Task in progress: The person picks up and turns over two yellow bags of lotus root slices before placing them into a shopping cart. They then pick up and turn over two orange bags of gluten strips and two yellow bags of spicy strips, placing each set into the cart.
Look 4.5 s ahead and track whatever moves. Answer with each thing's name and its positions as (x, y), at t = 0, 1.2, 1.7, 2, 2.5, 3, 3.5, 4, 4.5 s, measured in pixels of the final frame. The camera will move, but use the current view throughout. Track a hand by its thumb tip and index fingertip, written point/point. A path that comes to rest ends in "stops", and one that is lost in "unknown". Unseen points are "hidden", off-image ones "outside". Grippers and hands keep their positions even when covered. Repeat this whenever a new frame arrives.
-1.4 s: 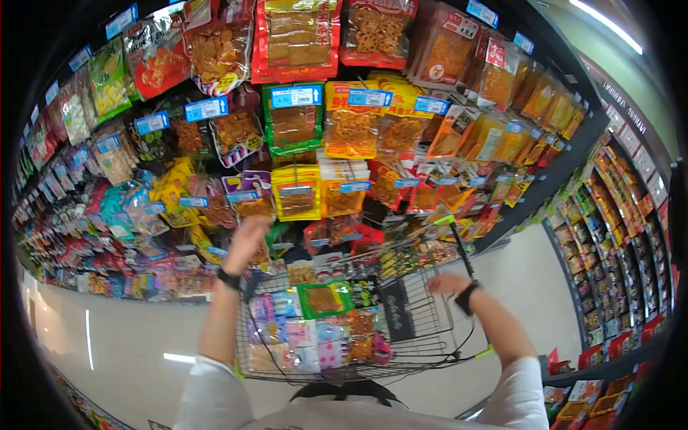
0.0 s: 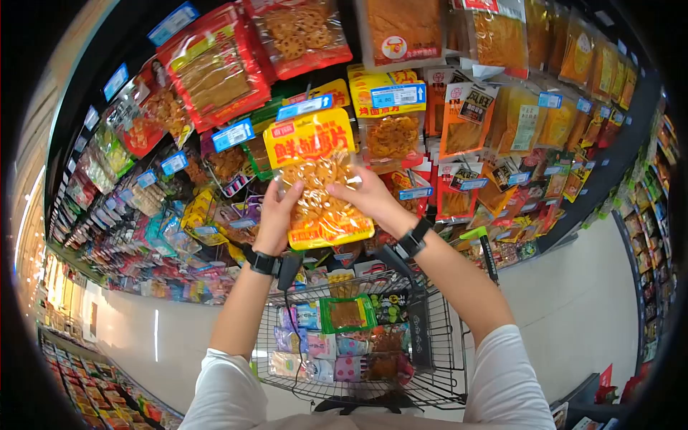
yellow bag of lotus root slices: (319, 181) (218, 403) (214, 404) (204, 407) (206, 417) (227, 422) outside outside outside
yellow bag of lotus root slices: hidden (190, 380) (181, 398) (181, 404) (180, 408) (198, 406) (228, 412) (274, 419) (339, 423)
left hand: (300, 183)/(297, 174) (197, 398)/(203, 384) (178, 404)/(182, 393) (180, 410)/(183, 399) (190, 423)/(186, 408) (200, 418)/(201, 405) (225, 418)/(230, 409) (266, 426)/(275, 415) outside/(330, 420)
right hand: (329, 187)/(330, 172) (226, 403)/(227, 395) (221, 405)/(222, 394) (210, 408)/(212, 397) (215, 421)/(215, 409) (237, 427)/(240, 416) outside/(277, 424) outside/(350, 426) outside/(433, 421)

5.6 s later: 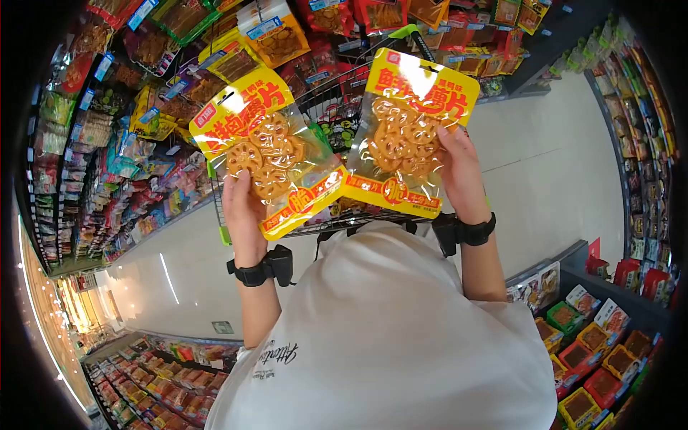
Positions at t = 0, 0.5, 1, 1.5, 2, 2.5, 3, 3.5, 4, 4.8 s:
yellow bag of lotus root slices: (411, 134) (397, 149) (394, 162) (400, 153) (379, 142) (372, 144) (358, 162) (296, 148) (286, 153) (311, 150)
yellow bag of lotus root slices: (271, 154) (314, 150) (331, 164) (331, 154) (340, 153) (421, 116) (423, 140) (413, 137) (435, 136) (388, 149)
left hand: (245, 172)/(249, 157) (283, 158)/(289, 146) (300, 170)/(310, 155) (311, 171)/(312, 150) (331, 162)/(314, 137) (350, 183)/(356, 128) (329, 182)/(321, 155) (257, 159)/(261, 150) (247, 158)/(251, 152) (313, 179)/(301, 142)
right hand: (444, 129)/(434, 117) (430, 135)/(416, 125) (420, 146)/(400, 140) (423, 146)/(406, 136) (399, 153)/(400, 130) (408, 144)/(392, 129) (395, 170)/(390, 147) (423, 157)/(419, 139) (455, 147)/(443, 128) (409, 149)/(398, 135)

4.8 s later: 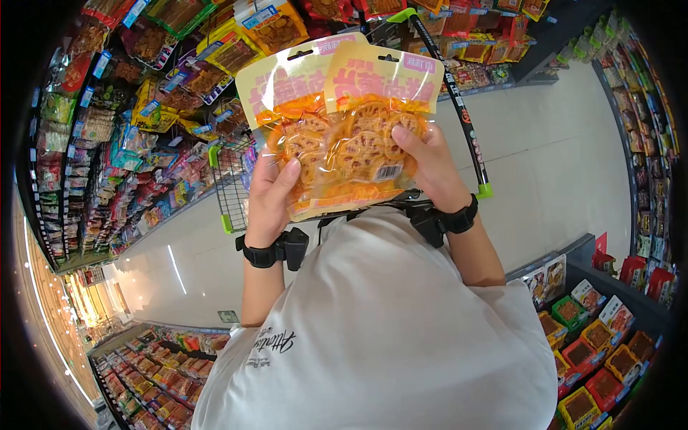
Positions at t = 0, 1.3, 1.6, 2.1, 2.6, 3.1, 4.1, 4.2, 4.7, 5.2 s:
yellow bag of lotus root slices: (296, 131) (307, 151) (304, 148) (308, 135) (277, 135) (301, 138) (302, 146) (303, 145) (299, 142) (286, 150)
yellow bag of lotus root slices: (376, 129) (383, 148) (382, 146) (394, 137) (407, 127) (394, 135) (407, 128) (409, 127) (413, 126) (422, 125)
left hand: (296, 161)/(287, 124) (285, 165)/(290, 128) (291, 167)/(295, 129) (285, 169)/(284, 131) (244, 169)/(245, 141) (256, 166)/(264, 140) (270, 162)/(273, 144) (272, 165)/(276, 146) (262, 172)/(266, 147) (257, 165)/(261, 153)
right hand: (398, 128)/(388, 114) (411, 128)/(391, 124) (414, 125)/(393, 123) (428, 127)/(410, 123) (438, 120)/(422, 117) (425, 124)/(403, 119) (433, 124)/(415, 117) (437, 123)/(423, 116) (443, 118)/(427, 111) (442, 118)/(430, 109)

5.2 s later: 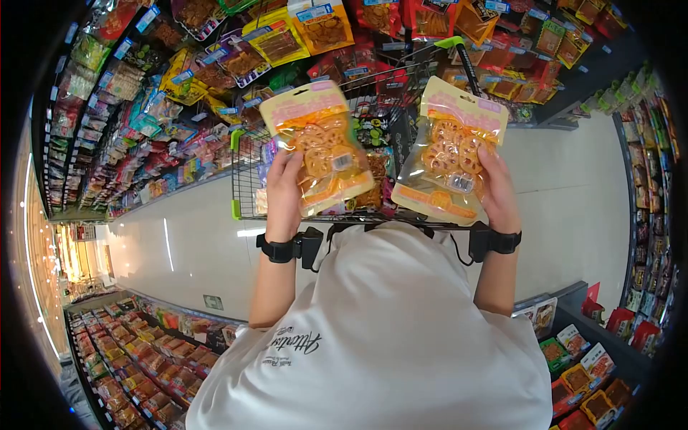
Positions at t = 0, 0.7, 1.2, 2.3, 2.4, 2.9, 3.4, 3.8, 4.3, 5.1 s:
yellow bag of lotus root slices: (319, 148) (349, 142) (352, 203) (336, 172) (356, 175) (356, 175) (356, 175) (356, 175) (356, 175) hidden
yellow bag of lotus root slices: (451, 150) (375, 145) (359, 174) (342, 163) (363, 166) (363, 166) (363, 166) (363, 166) (363, 166) hidden
yellow-topped bag of orange gluten slices: hidden hidden hidden hidden hidden outside outside outside outside (400, 47)
left hand: (300, 155)/(304, 144) (361, 175)/(347, 145) (346, 206)/(361, 184) (296, 156)/(299, 158) (290, 164)/(293, 164) (288, 225)/(274, 216) (322, 216)/(306, 213) (263, 32)/(264, 30) outside (369, 52)/(369, 37)
right hand: (481, 148)/(470, 137) (376, 149)/(385, 137) (380, 185)/(370, 174) (346, 171)/(354, 170) (370, 192)/(368, 192) (427, 237)/(424, 225) (459, 236)/(453, 226) (452, 8)/outside outside (418, 36)/(414, 27)

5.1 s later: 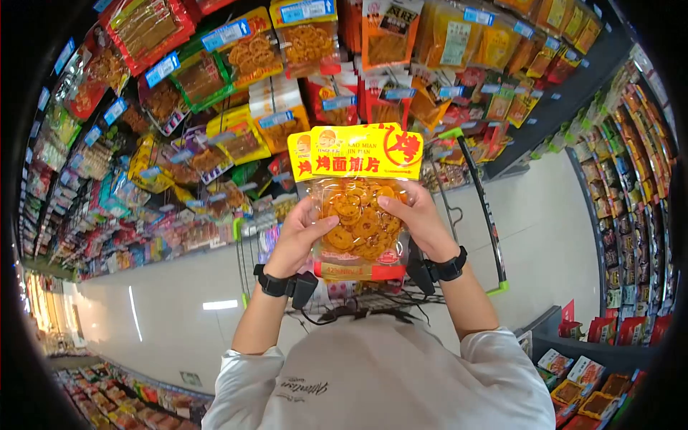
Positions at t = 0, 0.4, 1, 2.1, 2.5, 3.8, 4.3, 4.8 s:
yellow-topped bag of orange gluten slices: (363, 202) (437, 282) (437, 309) (398, 316) (395, 308) (426, 302) (406, 323) (403, 320)
yellow-topped bag of orange gluten slices: (304, 177) (374, 301) (343, 358) (320, 320) (316, 320) (293, 301) (333, 320) (347, 311)
left hand: (337, 219)/(335, 192) (392, 325)/(386, 311) (337, 378)/(338, 368) (292, 323)/(302, 309) (297, 330)/(304, 308) (270, 320)/(278, 300) (293, 328)/(301, 312) (311, 312)/(321, 301)
right hand: (381, 201)/(376, 180) (462, 294)/(453, 277) (460, 332)/(458, 310) (432, 320)/(425, 296) (429, 325)/(426, 296) (458, 320)/(460, 297) (431, 337)/(427, 309) (417, 320)/(412, 299)

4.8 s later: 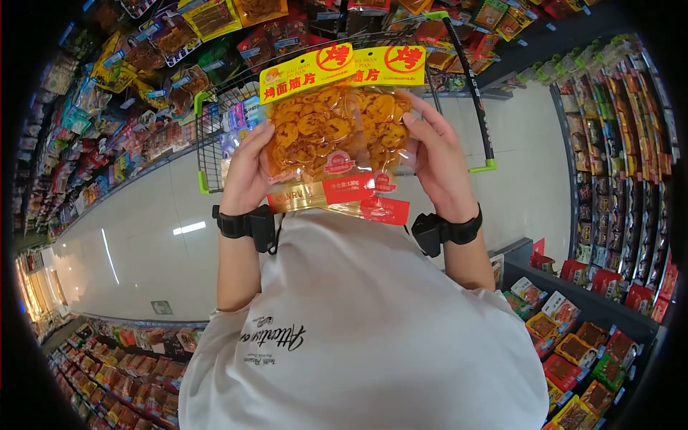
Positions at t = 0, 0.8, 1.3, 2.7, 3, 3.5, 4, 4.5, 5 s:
yellow-topped bag of orange gluten slices: (387, 131) (406, 125) (406, 109) (381, 111) (372, 117) (306, 94) (423, 97) (416, 107) (394, 103)
yellow-topped bag of orange gluten slices: (314, 129) (324, 118) (332, 124) (285, 107) (284, 109) (227, 63) (357, 74) (344, 126) (273, 109)
left hand: (268, 127)/(282, 117) (282, 131)/(289, 112) (291, 139)/(294, 123) (263, 144)/(279, 127) (260, 134)/(281, 115) (273, 135)/(235, 91) (332, 159)/(344, 122) (312, 148)/(321, 131) (254, 139)/(265, 124)
right hand: (409, 117)/(399, 97) (429, 122)/(408, 105) (382, 146)/(385, 114) (438, 123)/(432, 96) (422, 114)/(415, 93) (356, 112)/(388, 61) (386, 101)/(384, 79) (380, 139)/(374, 117) (423, 111)/(408, 105)

